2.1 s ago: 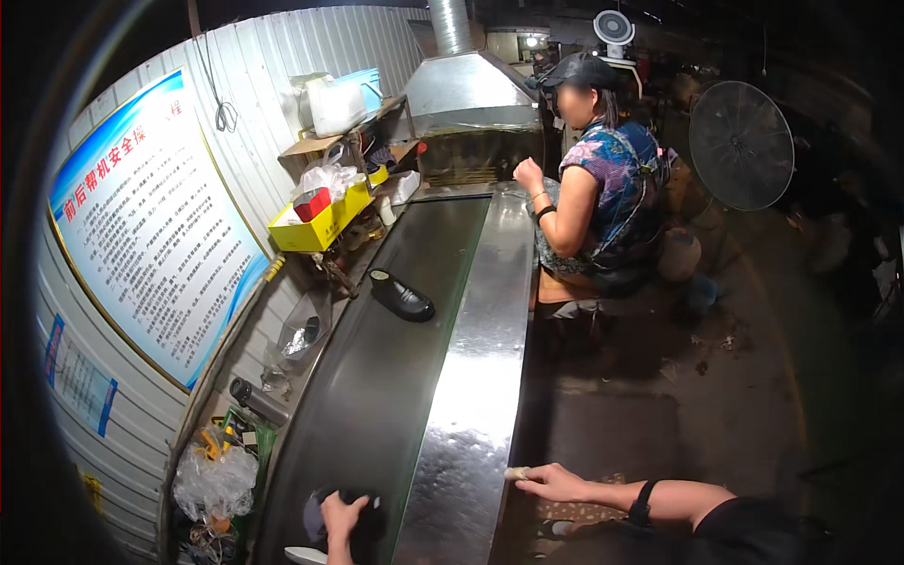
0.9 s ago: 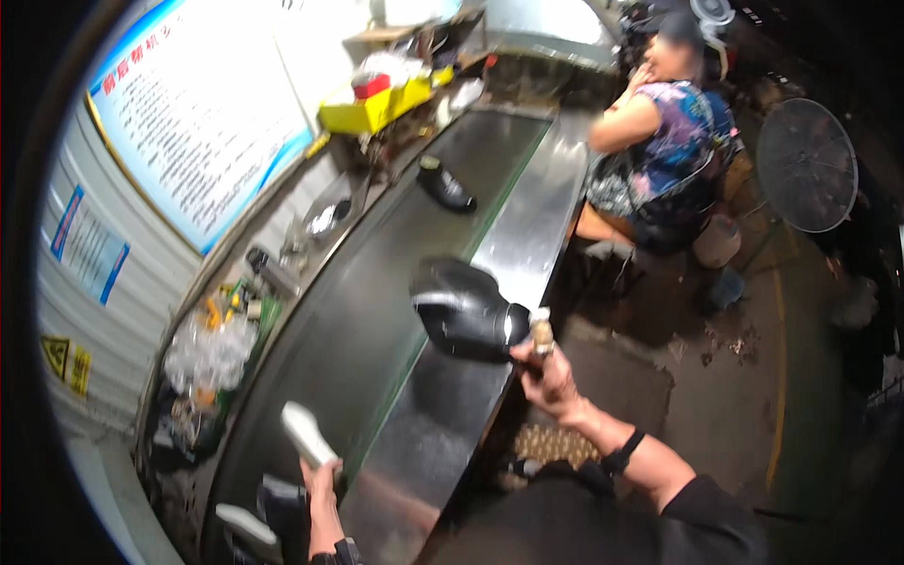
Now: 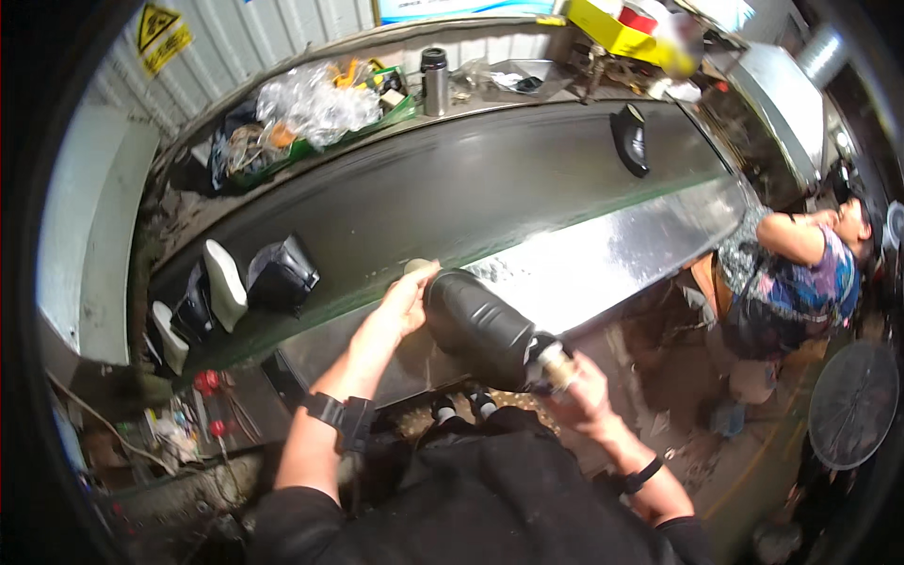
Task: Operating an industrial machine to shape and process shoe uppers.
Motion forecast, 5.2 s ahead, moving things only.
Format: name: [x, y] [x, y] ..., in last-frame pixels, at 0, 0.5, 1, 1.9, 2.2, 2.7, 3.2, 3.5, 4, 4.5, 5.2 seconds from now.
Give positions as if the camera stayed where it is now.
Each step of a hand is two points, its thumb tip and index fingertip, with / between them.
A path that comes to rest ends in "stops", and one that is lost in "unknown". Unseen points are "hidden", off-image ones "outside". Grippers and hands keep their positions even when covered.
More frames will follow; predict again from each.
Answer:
black leather shoe upper: [483, 328] [462, 310] [483, 343] [465, 372] [429, 433] outside outside outside outside outside outside
green shoe last: [417, 267] [492, 359] [520, 394] hidden hidden [416, 564] outside outside outside outside outside
left hand: [431, 262]/[448, 275] [413, 261]/[408, 270] [464, 307]/[427, 305] [395, 324]/[369, 324] [338, 394]/[324, 381] outside outside outside outside outside outside
right hand: [549, 385]/[551, 365] [489, 387]/[514, 328] [517, 408]/[524, 365] [454, 355]/[450, 333] [411, 401]/[401, 373] [321, 556]/[296, 539] outside outside outside outside outside

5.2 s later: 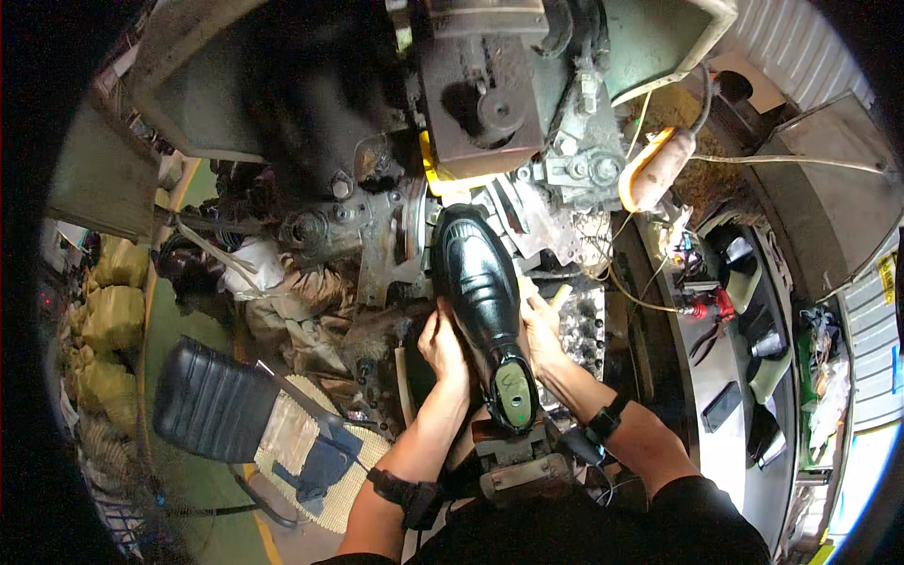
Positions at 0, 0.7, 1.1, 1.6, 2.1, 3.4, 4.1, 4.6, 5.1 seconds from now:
black leather shoe upper: [480, 297] [485, 292] [487, 289] [482, 293] [488, 297] [521, 367] hidden hidden hidden
green shoe last: [514, 391] [523, 387] [516, 368] [516, 393] [519, 392] hidden hidden hidden hidden
black shoe on a last: hidden hidden hidden hidden hidden [559, 484] [740, 545] outside outside
black leather shoe upper: [764, 436] [764, 436] [764, 436] [764, 436] [764, 436] [764, 436] [764, 436] [764, 436] [776, 487]
left hand: [437, 302]/[452, 302] [440, 297]/[462, 298] [446, 291]/[476, 289] [438, 296]/[454, 301] [491, 374]/[490, 366] [556, 484]/[521, 388] [711, 470]/[698, 472] [645, 474]/[636, 462] [674, 459]/[668, 448]
right hand: [518, 294]/[511, 278] [527, 298]/[522, 284] [523, 297]/[517, 288] [521, 289]/[525, 273] [528, 294]/[520, 282] [585, 511]/[608, 442] [738, 547]/[753, 538] [734, 551]/[734, 553] [756, 492]/[751, 501]

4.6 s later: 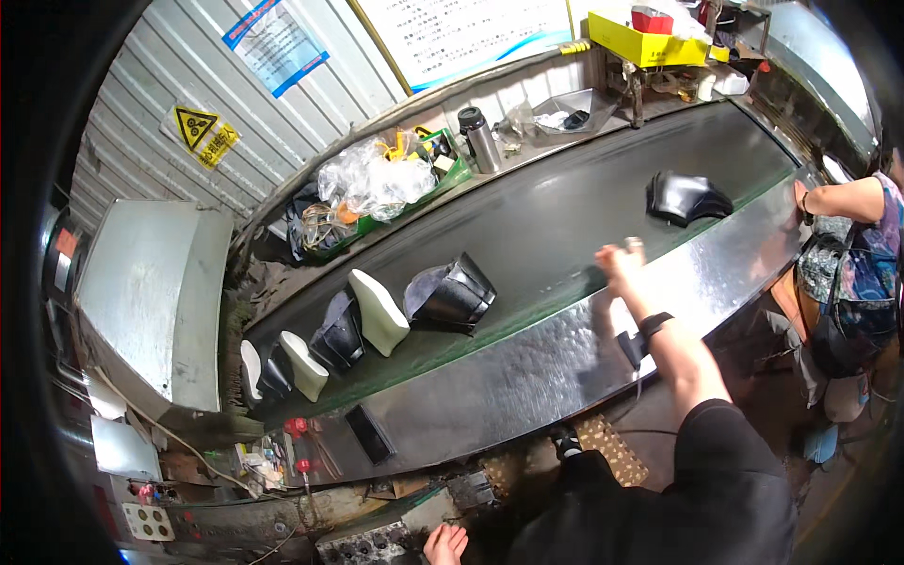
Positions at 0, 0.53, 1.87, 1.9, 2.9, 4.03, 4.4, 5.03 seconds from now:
black leather shoe upper: [451, 295] [474, 273] [591, 353] [585, 344] [488, 379] [503, 413] [472, 454] outside
green shoe last: [379, 312] [379, 312] [414, 325] [420, 332] [527, 424] [549, 448] [531, 502] outside
left hand: [446, 529]/[445, 524] [426, 503]/[425, 497] [415, 372]/[401, 336] [420, 377]/[412, 341] [464, 333]/[466, 337] [473, 372]/[459, 378] [416, 414]/[413, 421] outside
right hand: [611, 250]/[615, 245] [500, 282]/[525, 263] [645, 392]/[640, 385] [644, 384]/[637, 381] [534, 456]/[572, 407] [559, 442]/[556, 417] [486, 417]/[498, 402] outside

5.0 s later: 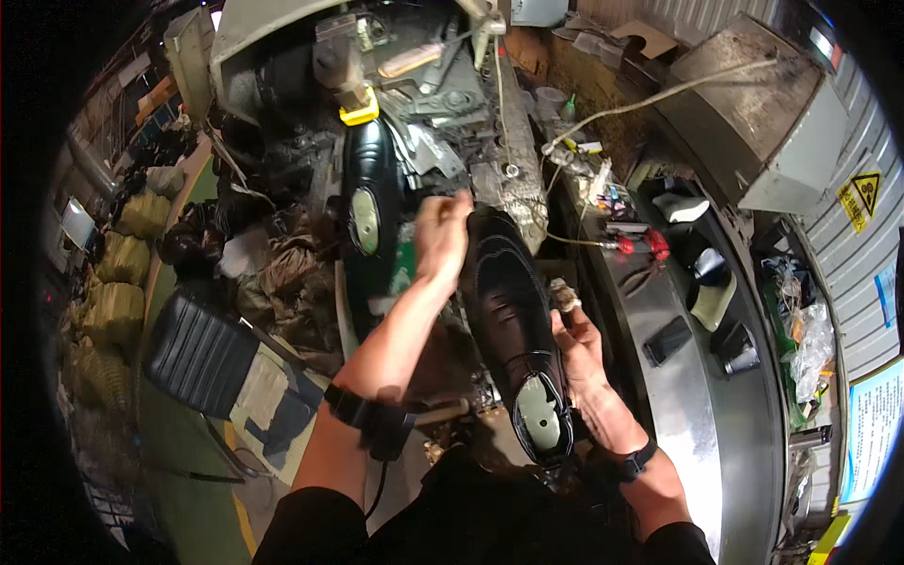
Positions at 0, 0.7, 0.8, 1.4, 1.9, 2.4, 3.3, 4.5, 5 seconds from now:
black leather shoe upper: [511, 318] [378, 215] [394, 210] [387, 198] [388, 207] [392, 217] [386, 206] stops
green shoe last: [540, 414] [386, 259] [401, 249] [394, 221] [392, 249] [395, 257] [384, 254] [394, 253] [395, 247]
left hand: [466, 201]/[454, 203] [346, 255]/[363, 252] [357, 227]/[383, 230] [360, 212]/[369, 220] [362, 222]/[377, 240] [365, 226]/[374, 237] [361, 224]/[378, 234] [358, 231]/[373, 232] [361, 227]/[389, 232]
right hand: [553, 316]/[554, 306] [427, 234]/[425, 223] [433, 224]/[435, 218] [425, 213]/[425, 209] [426, 210]/[431, 203] [427, 217]/[432, 209] [423, 220]/[432, 208] [418, 216]/[418, 211] [429, 225]/[416, 228]

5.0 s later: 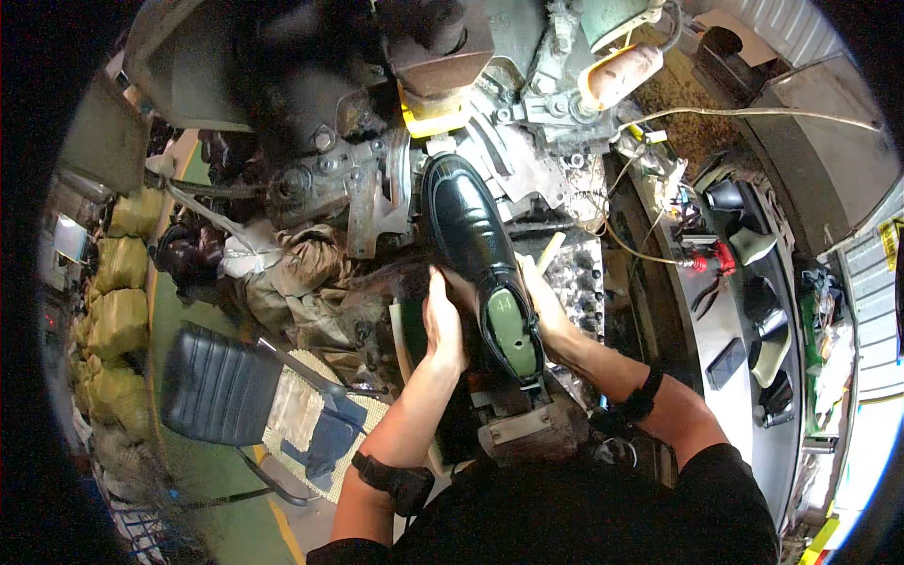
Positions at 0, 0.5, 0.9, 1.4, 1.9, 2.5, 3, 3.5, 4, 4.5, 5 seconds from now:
black leather shoe upper: hidden hidden hidden hidden hidden [397, 496] [687, 546] [742, 528] outside outside outside
green shoe last: hidden hidden hidden hidden hidden hidden [638, 537] [719, 534] [749, 558] hidden hidden
black leather shoe upper: [774, 403] [774, 403] [774, 403] [774, 403] [774, 403] [774, 403] [774, 403] [774, 403] [774, 403] [771, 421] [729, 496]
left hand: [432, 267]/[465, 266] [436, 267]/[481, 255] [438, 264]/[462, 263] [431, 278]/[464, 276] [482, 374]/[467, 352] [346, 502]/[322, 429] [647, 518]/[672, 414] [728, 530]/[765, 494] unknown
right hand: [523, 265]/[500, 261] [523, 256]/[481, 266] [512, 257]/[487, 254] [508, 274]/[515, 257] [535, 334]/[522, 299] [554, 337]/[556, 314] [667, 526]/[703, 421] [748, 521]/[775, 505] [742, 550]/[747, 557] [764, 437]/[750, 460] [727, 526]/[719, 532]

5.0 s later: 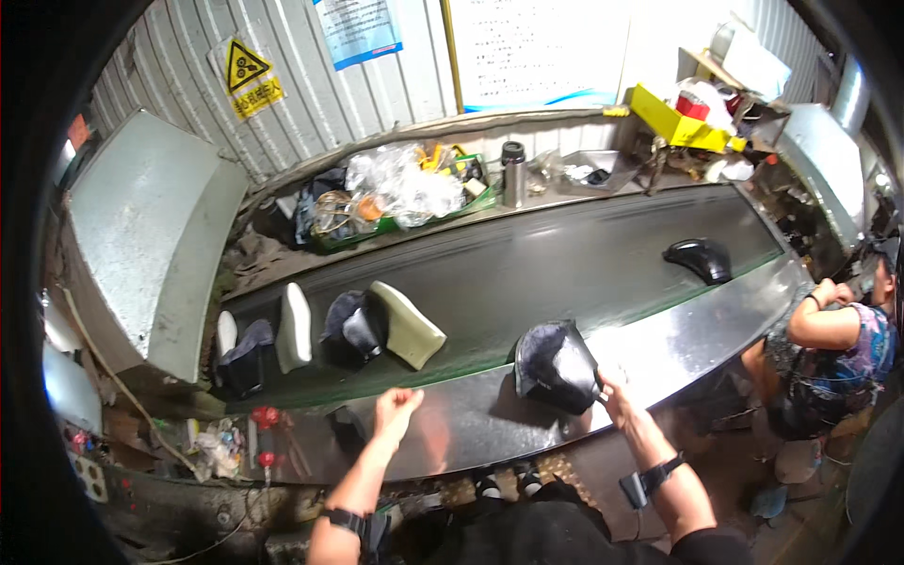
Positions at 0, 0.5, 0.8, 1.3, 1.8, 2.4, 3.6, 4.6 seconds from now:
black leather shoe upper: [557, 367] [607, 396] [613, 389] [616, 380] [599, 404] [508, 403] [508, 426] [498, 429]
green shoe last: [408, 326] [413, 312] [418, 317] [475, 375] [493, 400] [525, 448] [551, 461] [531, 464]
left hand: [420, 395]/[414, 398] [435, 332]/[392, 317] [440, 360]/[396, 330] [478, 429]/[484, 405] [536, 439]/[539, 430] [476, 344]/[471, 353] [539, 439]/[543, 427] [482, 390]/[461, 391]
right hand: [598, 373]/[616, 357] [646, 419]/[660, 405] [655, 405]/[675, 389] [645, 410]/[657, 394] [643, 422]/[658, 396] [511, 468]/[565, 419] [563, 486]/[559, 435] [543, 489]/[543, 441]

